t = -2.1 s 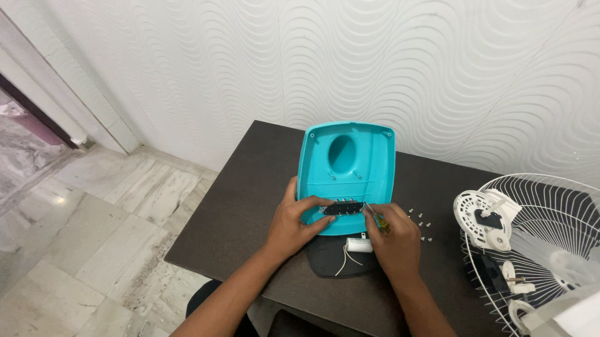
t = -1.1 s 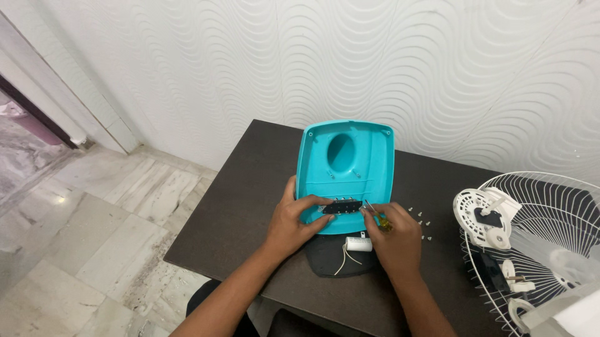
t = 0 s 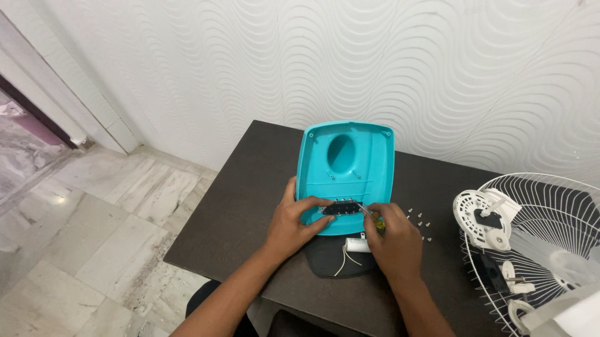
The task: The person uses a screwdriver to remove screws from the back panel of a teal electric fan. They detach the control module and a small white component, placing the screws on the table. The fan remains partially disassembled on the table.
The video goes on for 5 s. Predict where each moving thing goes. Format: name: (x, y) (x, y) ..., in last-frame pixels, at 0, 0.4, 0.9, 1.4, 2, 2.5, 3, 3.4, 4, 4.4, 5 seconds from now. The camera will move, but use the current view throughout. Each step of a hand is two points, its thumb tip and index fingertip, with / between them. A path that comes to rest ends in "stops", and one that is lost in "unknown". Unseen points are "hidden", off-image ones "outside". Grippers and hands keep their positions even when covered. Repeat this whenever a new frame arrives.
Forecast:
yellow-handled screwdriver: (377, 220) (369, 215) (374, 226) (373, 225) (372, 223) (390, 221) (390, 221) (392, 221) (388, 221) stops

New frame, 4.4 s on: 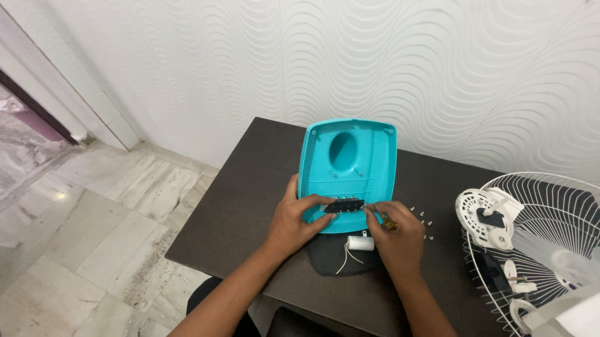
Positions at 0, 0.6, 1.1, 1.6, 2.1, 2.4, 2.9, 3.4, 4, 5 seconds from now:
yellow-handled screwdriver: (386, 220) (386, 220) (387, 221) (383, 220) (386, 219) (391, 208) (396, 231) (391, 228) (383, 221) (385, 223)
right hand: (366, 212)/(371, 208) (366, 211)/(371, 208) (366, 212)/(370, 207) (366, 211)/(370, 206) (360, 214)/(372, 201) (386, 206)/(390, 199) (388, 231)/(389, 219) (383, 228)/(384, 217) (380, 222)/(385, 218) (381, 227)/(385, 221)

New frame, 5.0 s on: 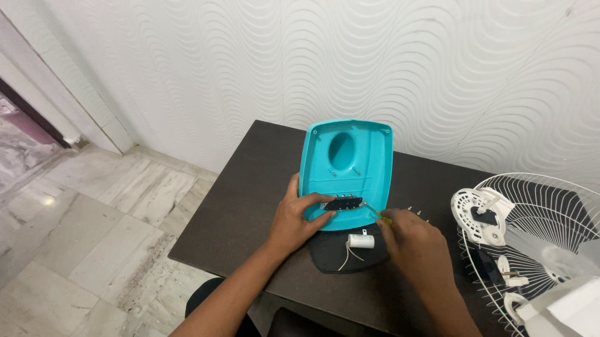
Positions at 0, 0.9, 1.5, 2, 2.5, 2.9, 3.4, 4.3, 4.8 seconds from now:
right hand: (381, 223)/(385, 217) (384, 224)/(386, 214) (379, 222)/(387, 217) (385, 223)/(390, 211) (382, 221)/(392, 207) (381, 215)/(399, 221) (383, 215)/(399, 219) (384, 222)/(402, 218) (381, 221)/(395, 217)

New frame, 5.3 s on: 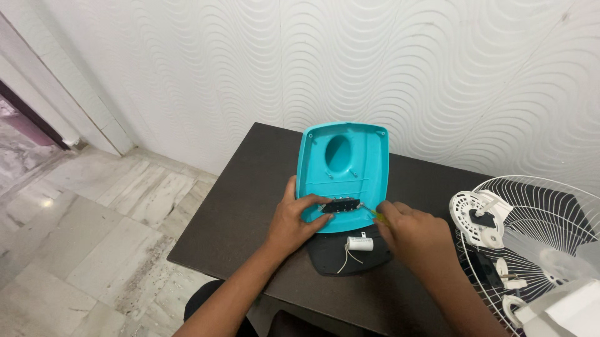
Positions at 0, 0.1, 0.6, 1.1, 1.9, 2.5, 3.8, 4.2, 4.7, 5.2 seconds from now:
yellow-handled screwdriver: (381, 217) (380, 216) (381, 216) (386, 217) (388, 220) (405, 234) (384, 243) stops
small silver screw: hidden hidden hidden hidden hidden hidden (420, 239) (420, 239) (418, 239) (357, 220)
right hand: (377, 221)/(385, 214) (376, 220)/(385, 215) (373, 220)/(382, 217) (372, 218)/(383, 218) (374, 216)/(380, 217) (405, 234)/(402, 227) (426, 244)/(431, 231) (414, 246)/(428, 239) (418, 243)/(425, 245) (355, 225)/(358, 220)

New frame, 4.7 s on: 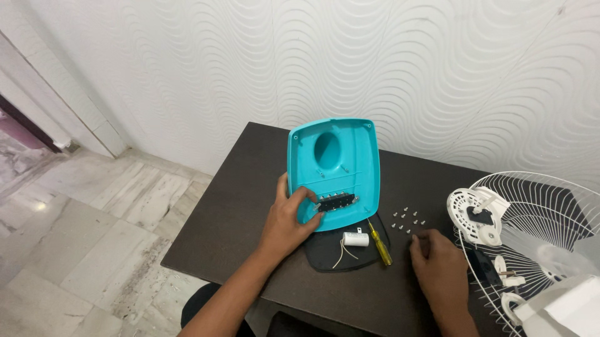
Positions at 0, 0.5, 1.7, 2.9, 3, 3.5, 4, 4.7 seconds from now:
teal plastic fan base: (334, 174) (336, 174) (336, 173) (344, 173) stops
small silver screw: (413, 236) (351, 219) (320, 210) (327, 208) stops
right hand: (414, 240)/(421, 242) (349, 224)/(353, 219) (325, 215)/(325, 209) (331, 214)/(330, 204) stops

